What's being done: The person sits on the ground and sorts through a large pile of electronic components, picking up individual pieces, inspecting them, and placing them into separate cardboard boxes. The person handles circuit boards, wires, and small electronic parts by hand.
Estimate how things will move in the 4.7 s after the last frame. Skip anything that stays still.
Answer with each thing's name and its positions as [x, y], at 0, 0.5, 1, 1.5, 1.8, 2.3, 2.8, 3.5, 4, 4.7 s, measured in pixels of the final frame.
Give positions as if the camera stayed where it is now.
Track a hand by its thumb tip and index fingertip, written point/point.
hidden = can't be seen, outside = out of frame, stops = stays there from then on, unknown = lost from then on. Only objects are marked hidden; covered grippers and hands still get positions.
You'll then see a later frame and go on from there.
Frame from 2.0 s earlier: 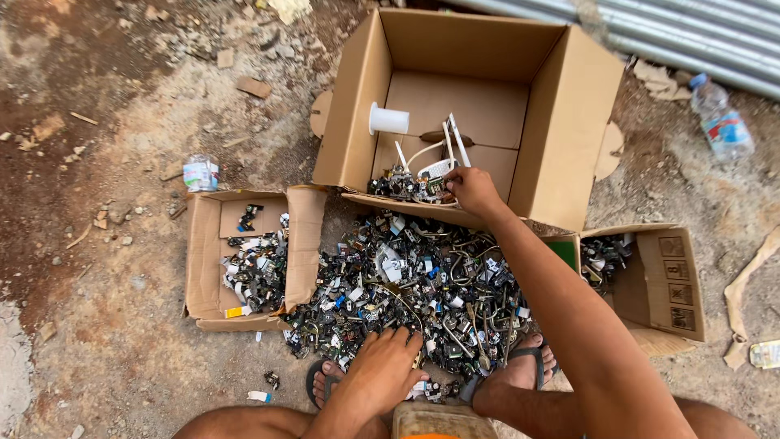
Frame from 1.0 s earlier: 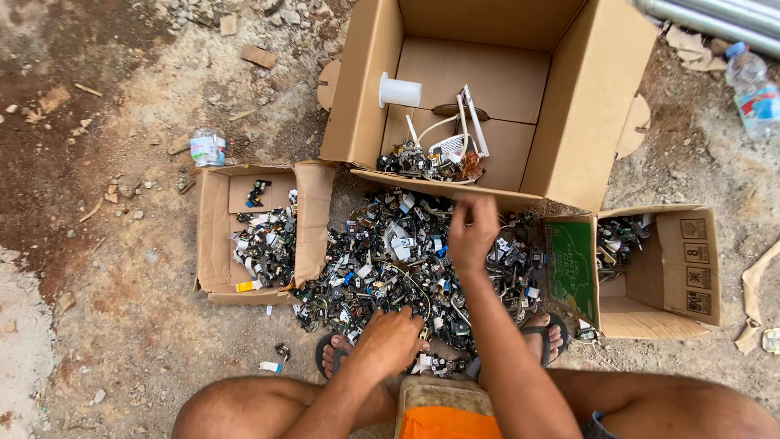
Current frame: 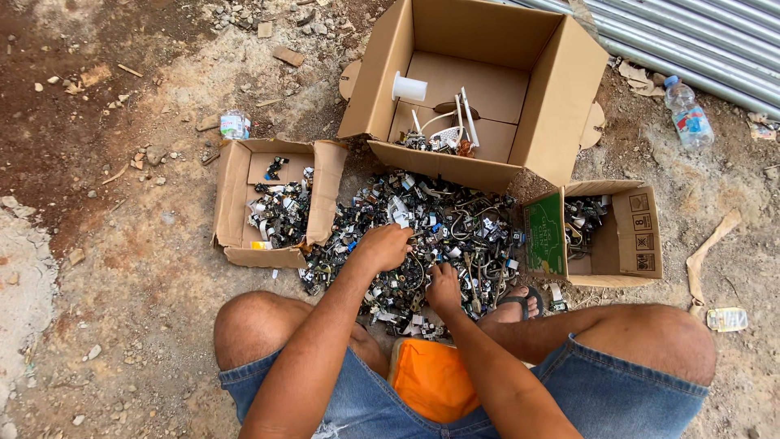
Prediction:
small black and metal component: hidden hidden hidden hidden hidden hidden [423, 238] [440, 216] [442, 217] [453, 219]
left hand: [412, 249]/[412, 237] [414, 248]/[413, 236] [415, 249]/[416, 235] [416, 249]/[417, 238] [413, 248]/[417, 235] [415, 254]/[420, 239] [405, 250]/[417, 235] [438, 227]/[441, 198] [439, 223]/[441, 198] [445, 229]/[445, 210]
right hand: [433, 284]/[429, 274] [434, 276]/[423, 263] [436, 265]/[434, 254] [426, 264]/[419, 249] [420, 258]/[420, 248] [420, 249]/[423, 228] [421, 259]/[426, 246] [446, 239]/[445, 201] [448, 235]/[454, 210] [464, 220]/[463, 215]

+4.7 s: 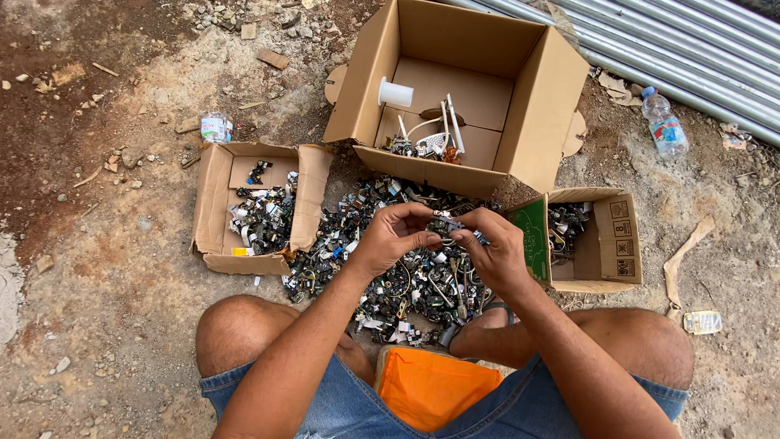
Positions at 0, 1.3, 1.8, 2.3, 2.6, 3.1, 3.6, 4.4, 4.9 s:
small black and metal component: [444, 228] [442, 221] [444, 224] [428, 226] [338, 232] [269, 214] [273, 209] hidden hidden
left hand: [435, 238]/[435, 219] [437, 228]/[440, 211] [437, 229]/[443, 211] [411, 221]/[419, 212] [315, 240]/[328, 236] [182, 238]/[190, 242] [157, 193]/[148, 231] [248, 178]/[232, 215] [313, 173]/[293, 198]
right hand: [454, 229]/[453, 224] [444, 236]/[456, 209] [441, 239]/[450, 209] [429, 239]/[438, 214] [339, 245]/[344, 217] [266, 219]/[277, 205] [272, 213]/[275, 200] [398, 301]/[396, 294] [403, 307]/[402, 294]

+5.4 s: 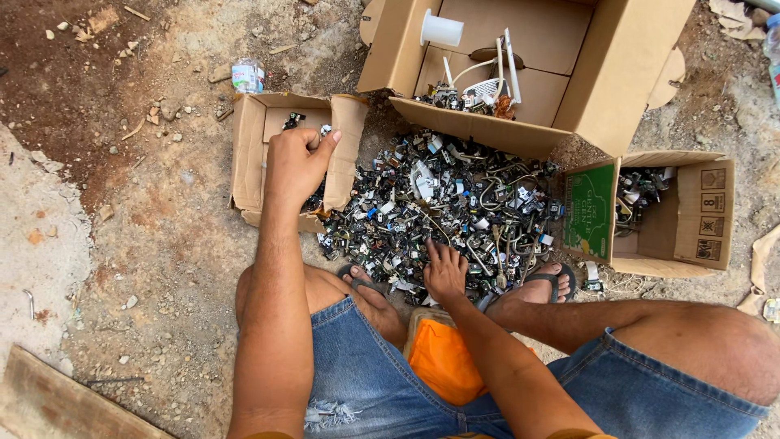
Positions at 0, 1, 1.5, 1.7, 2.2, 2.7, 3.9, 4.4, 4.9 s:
small green circuit board component: hidden hidden [412, 215] [425, 202] [502, 216] [498, 199] [487, 201] [493, 207] [490, 212]
left hand: [336, 132]/[314, 166] [317, 133]/[297, 168] [309, 126]/[287, 162] [350, 153]/[338, 171] [497, 239]/[493, 203] [480, 206]/[483, 196] [478, 214]/[483, 180] [486, 219]/[494, 196] [489, 225]/[487, 196]
right hand: [430, 265]/[428, 240] [410, 264]/[406, 250] [412, 227]/[404, 213] [432, 213]/[417, 200] [498, 227]/[499, 196] [540, 200]/[536, 171] [492, 214]/[502, 185] [493, 218]/[504, 186] [502, 223]/[496, 202]

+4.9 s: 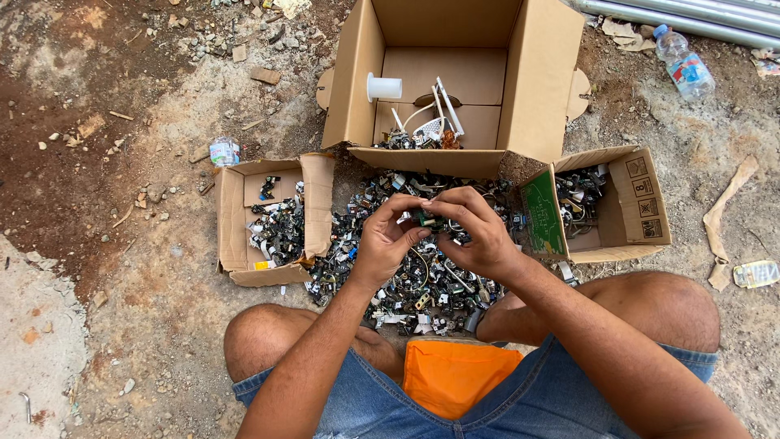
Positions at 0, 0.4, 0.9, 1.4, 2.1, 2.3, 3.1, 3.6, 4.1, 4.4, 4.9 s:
small green circuit board component: [428, 217] [427, 214] [422, 214] [427, 206] [418, 216] [422, 218] [406, 129] [409, 146] hidden hidden hidden
left hand: [431, 228]/[424, 205] [426, 224]/[418, 206] [422, 223]/[411, 199] [423, 222]/[405, 193] [423, 222]/[422, 208] [423, 223]/[427, 210] [419, 231]/[411, 211] [423, 274]/[418, 254] [396, 253]/[389, 244] stops
right hand: [441, 225]/[426, 206] [430, 228]/[428, 192] [432, 220]/[434, 197] [440, 210]/[444, 188] [427, 226]/[425, 199] [431, 219]/[427, 198] [405, 121]/[407, 116] [405, 145]/[406, 139] [433, 194]/[424, 186] [434, 284]/[431, 282] [433, 281]/[433, 274]

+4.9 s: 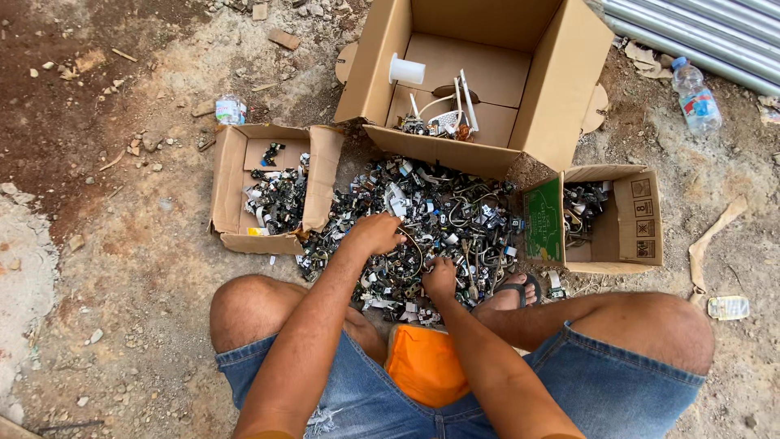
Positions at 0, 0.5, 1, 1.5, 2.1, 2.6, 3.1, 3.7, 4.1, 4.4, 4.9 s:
curved off-white cable: hidden hidden [430, 171] [443, 170] [454, 165] [688, 170] [605, 220] [596, 245] [631, 258] hidden hidden
left hand: [406, 239]/[396, 231] [406, 237]/[398, 230] [398, 193]/[386, 156] [411, 185]/[427, 201] [417, 179]/[433, 192] [446, 224]/[444, 228] [446, 226]/[444, 227] [445, 229]/[439, 229] [437, 219]/[433, 219] [434, 217]/[425, 210] [391, 220]/[378, 204]
right hand: [429, 273]/[430, 266] [428, 252]/[429, 252] [456, 171]/[448, 173] [487, 192]/[478, 195] [482, 184]/[489, 181] [715, 223]/[722, 214] [639, 241]/[623, 249] [620, 243]/[604, 232] [616, 238]/[604, 231] [500, 252]/[494, 243] [443, 274]/[440, 267]

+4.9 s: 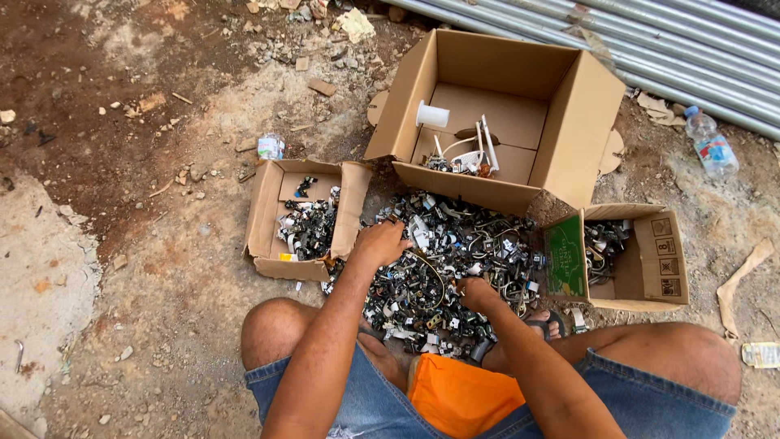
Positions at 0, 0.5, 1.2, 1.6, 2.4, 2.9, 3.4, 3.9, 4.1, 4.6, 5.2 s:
short bent gray cable: [467, 298] [467, 292] [433, 237] [448, 195] [468, 208] [518, 206] [642, 246] [610, 248] [608, 258] hidden hidden
left hand: [412, 241]/[400, 227] [422, 258]/[414, 243] [419, 237]/[416, 221] [430, 203]/[437, 188] [449, 213]/[455, 199] [473, 221]/[473, 199] [477, 235]/[479, 234] [455, 237]/[455, 233] [458, 235]/[459, 232] [465, 226]/[468, 226] [404, 189]/[407, 189]
right hand: [460, 300]/[456, 293] [464, 304]/[461, 300] [437, 246]/[439, 233] [468, 212]/[465, 203] [498, 232]/[491, 222] [550, 228]/[545, 222] [669, 279]/[665, 274] [623, 271]/[613, 258] [616, 270]/[614, 257] [619, 260]/[606, 243] [472, 278]/[461, 262]

